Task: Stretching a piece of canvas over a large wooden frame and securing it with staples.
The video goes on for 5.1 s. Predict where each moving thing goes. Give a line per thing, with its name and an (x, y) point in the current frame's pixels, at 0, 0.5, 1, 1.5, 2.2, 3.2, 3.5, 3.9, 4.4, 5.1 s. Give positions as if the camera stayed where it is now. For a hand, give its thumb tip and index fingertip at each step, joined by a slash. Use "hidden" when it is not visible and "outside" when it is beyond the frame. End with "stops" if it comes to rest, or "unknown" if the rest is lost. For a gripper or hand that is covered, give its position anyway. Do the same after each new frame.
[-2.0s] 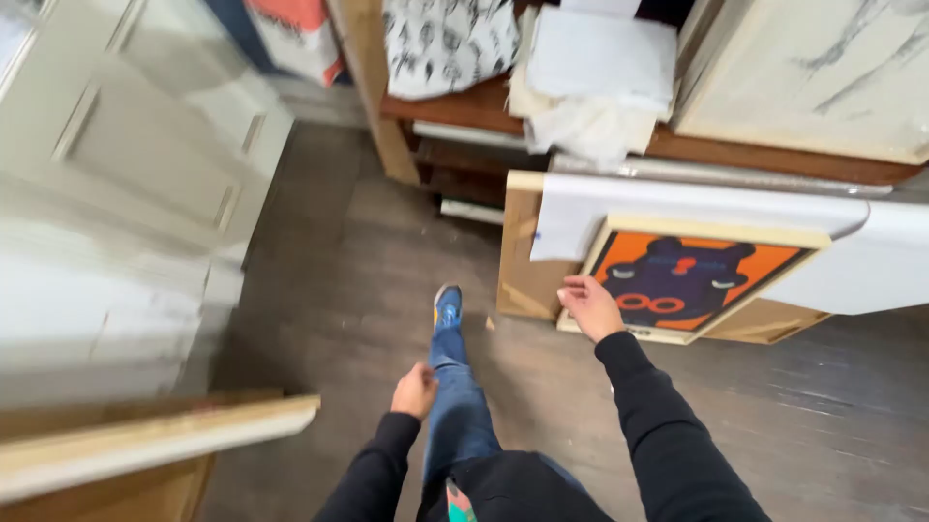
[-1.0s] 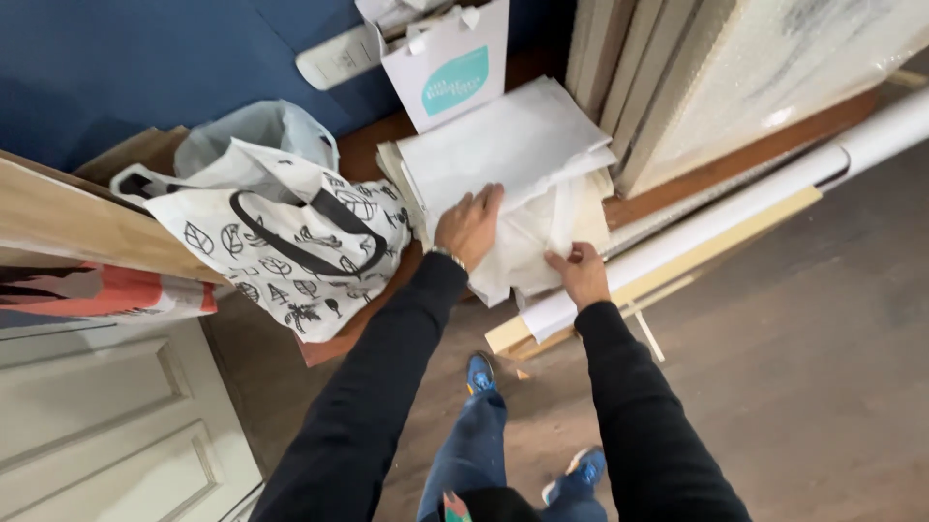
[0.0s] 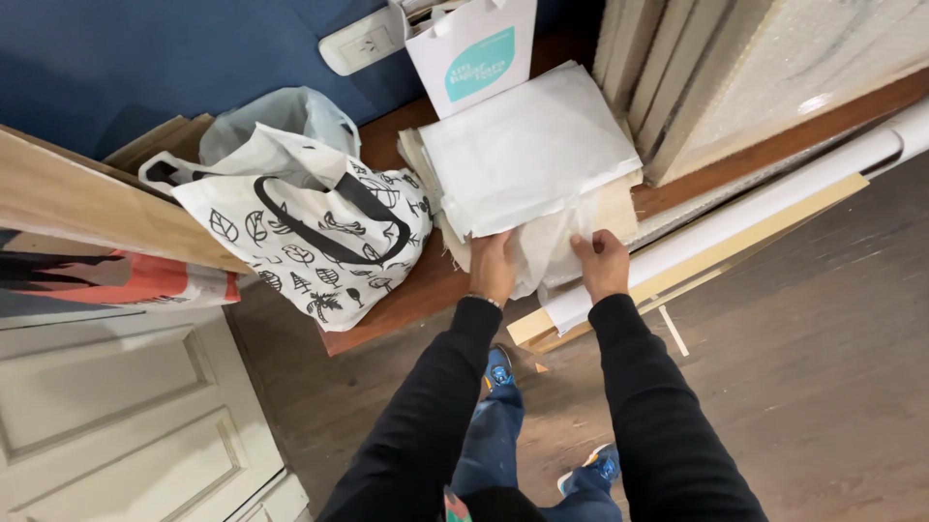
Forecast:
beige canvas scrap: hidden hidden hidden hidden (591, 219) outside outside outside outside outside
stack of white sheets: (525, 149) (528, 137) (530, 145) (532, 144) (525, 143) (502, 117) (529, 127) hidden hidden hidden
thin crumpled white cloth: (549, 249) (539, 231) (543, 240) (542, 220) (565, 193) (539, 156) (537, 162) (537, 162) hidden hidden
left hand: (511, 242)/(510, 224) (490, 221)/(497, 206) (488, 256)/(483, 232) (529, 230)/(536, 205) (528, 231)/(558, 204) (514, 215)/(525, 182) (627, 362)/(645, 333) outside outside outside
right hand: (574, 239)/(581, 250) (584, 228)/(585, 228) (591, 237)/(583, 236) (585, 217)/(582, 217) (564, 230)/(563, 225) unknown

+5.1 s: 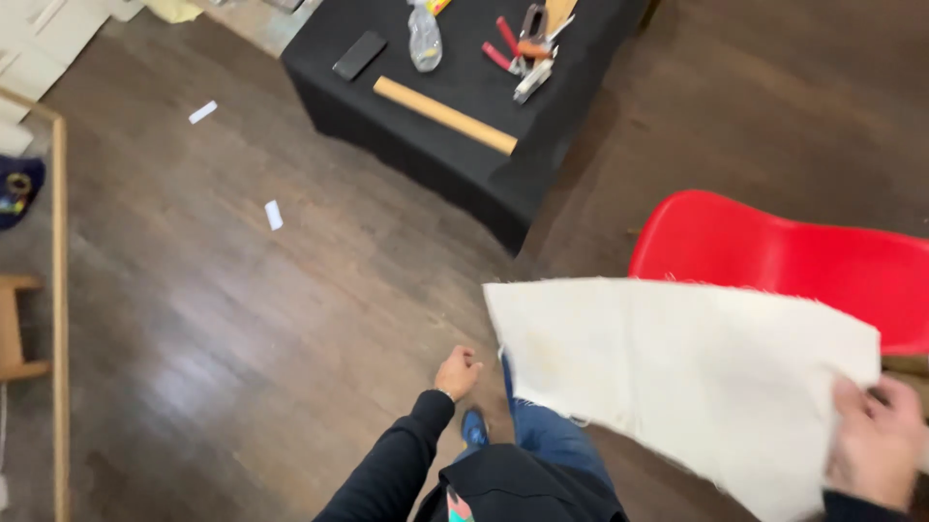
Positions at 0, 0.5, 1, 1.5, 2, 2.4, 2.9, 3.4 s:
beige canvas scrap: (690, 377) (851, 117) outside outside outside outside outside outside
left hand: (479, 360)/(472, 351) (603, 143)/(597, 135) outside outside outside outside outside outside
right hand: (841, 385)/(857, 379) (897, 106)/(909, 106) outside outside outside outside outside outside

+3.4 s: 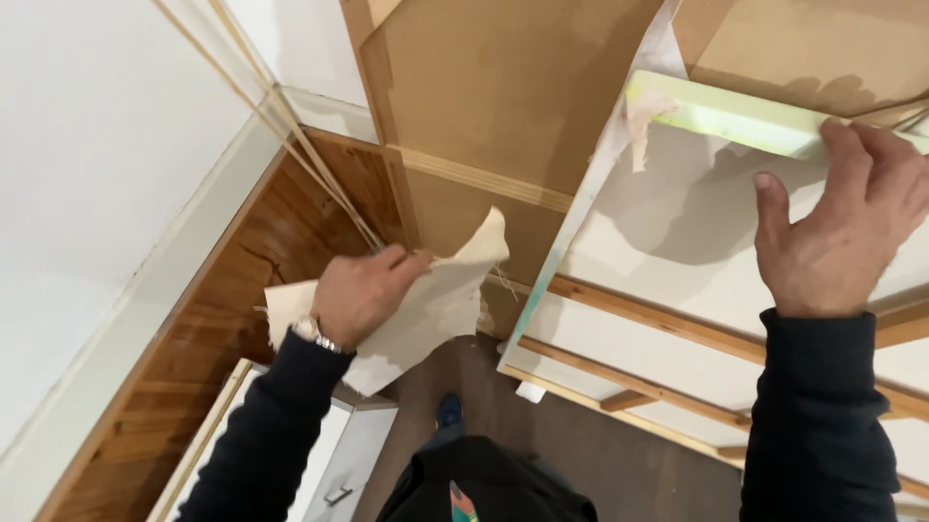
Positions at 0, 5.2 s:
left hand: (407, 274)/(425, 259) (478, 351)/(470, 342)

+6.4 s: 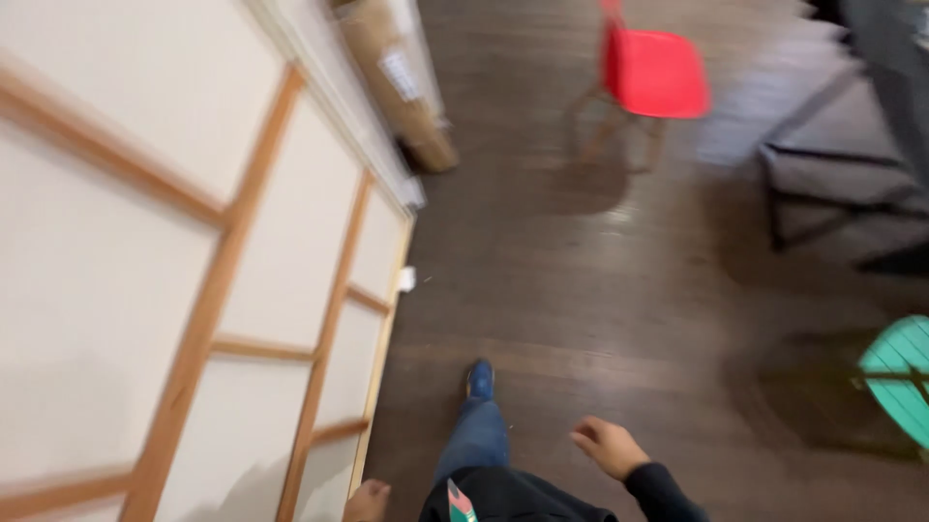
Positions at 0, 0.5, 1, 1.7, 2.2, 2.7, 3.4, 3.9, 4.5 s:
red-handled canvas pliers: hidden (916, 63) (916, 63) (900, 66) (871, 72) (754, 155) (730, 328) (605, 370) (416, 356)
orange and chrome staple gun: hidden outside outside outside outside (868, 132) (728, 237) (577, 252) (50, 16)
left hand: (398, 481)/(391, 482) (486, 283)/(483, 284) (643, 141)/(637, 143) outside outside (813, 85)/(797, 94) (789, 298)/(778, 306) (635, 359)/(630, 365) (400, 344)/(397, 351)
right hand: (575, 434)/(580, 433) (640, 280)/(640, 280) (792, 145)/(792, 151) outside outside (884, 132)/(878, 130) (751, 228)/(729, 230) (602, 250)/(586, 244) (117, 26)/(41, 9)

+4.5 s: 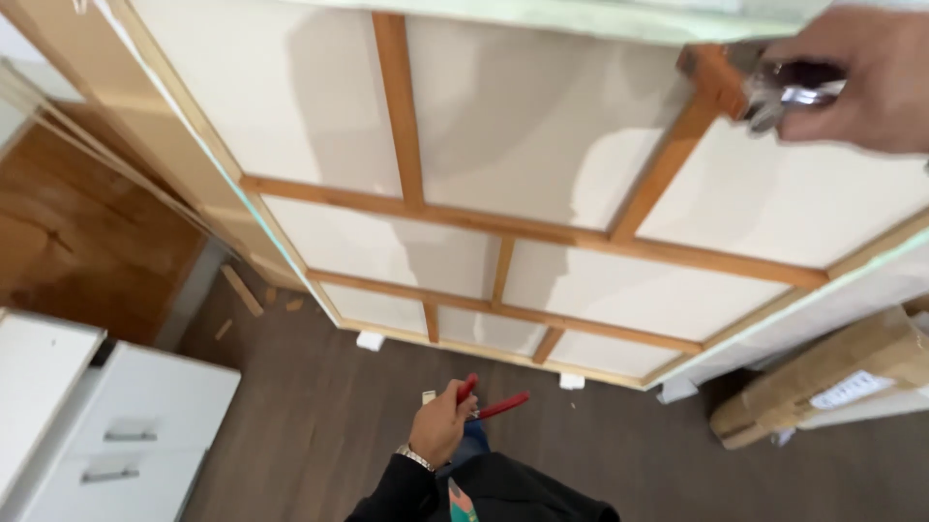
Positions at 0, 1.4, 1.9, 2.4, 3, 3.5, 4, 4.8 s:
red-handled canvas pliers: (467, 405) (554, 225) (690, 245) (810, 294) (810, 291) (767, 354) (747, 338) (887, 121)
left hand: (469, 397)/(464, 393) (541, 289)/(536, 284) (650, 343)/(660, 342) (725, 408)/(731, 402) (733, 400)/(755, 402) (719, 84)/(711, 80) (707, 27)/(705, 59) (810, 41)/(807, 72)
right hand: (772, 128)/(769, 71) outside (645, 329)/(607, 338) (731, 363)/(666, 361) (676, 381)/(655, 366) (693, 441)/(665, 397) (684, 423)/(662, 383) (804, 234)/(783, 195)

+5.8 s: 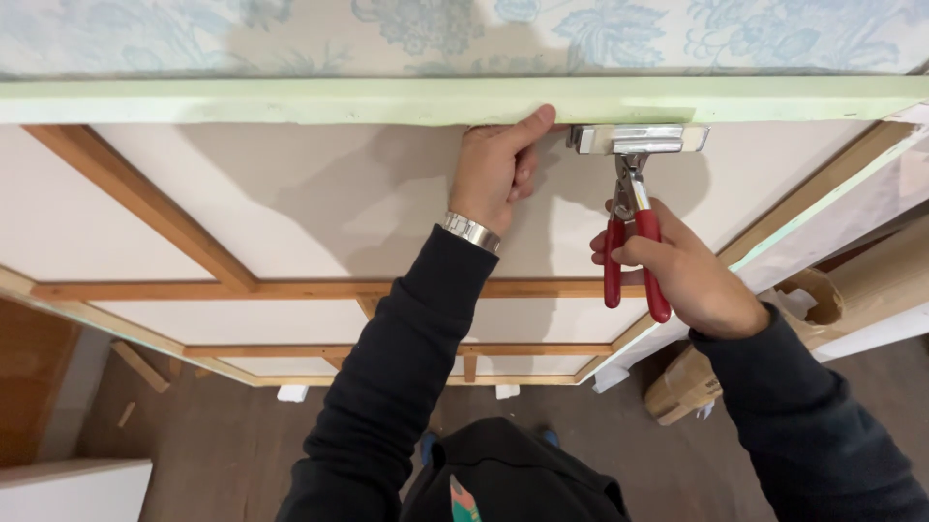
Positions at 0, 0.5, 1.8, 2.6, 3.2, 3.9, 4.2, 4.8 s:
red-handled canvas pliers: (633, 200) (629, 188) (636, 196) (662, 190) (634, 195) (621, 186) (620, 174) (622, 165)
left hand: (547, 109)/(557, 134) (545, 111)/(557, 131) (541, 116)/(551, 137) (542, 117)/(551, 144) (541, 116)/(552, 140) (646, 297)/(607, 245) (648, 256)/(583, 199) (663, 219)/(597, 195)
right hand: (627, 246)/(611, 215) (617, 233)/(600, 209) (631, 214)/(617, 231) (662, 205)/(648, 230) (619, 238)/(603, 238) (602, 227)/(595, 224) (597, 221)/(594, 219) (747, 89)/(717, 119)

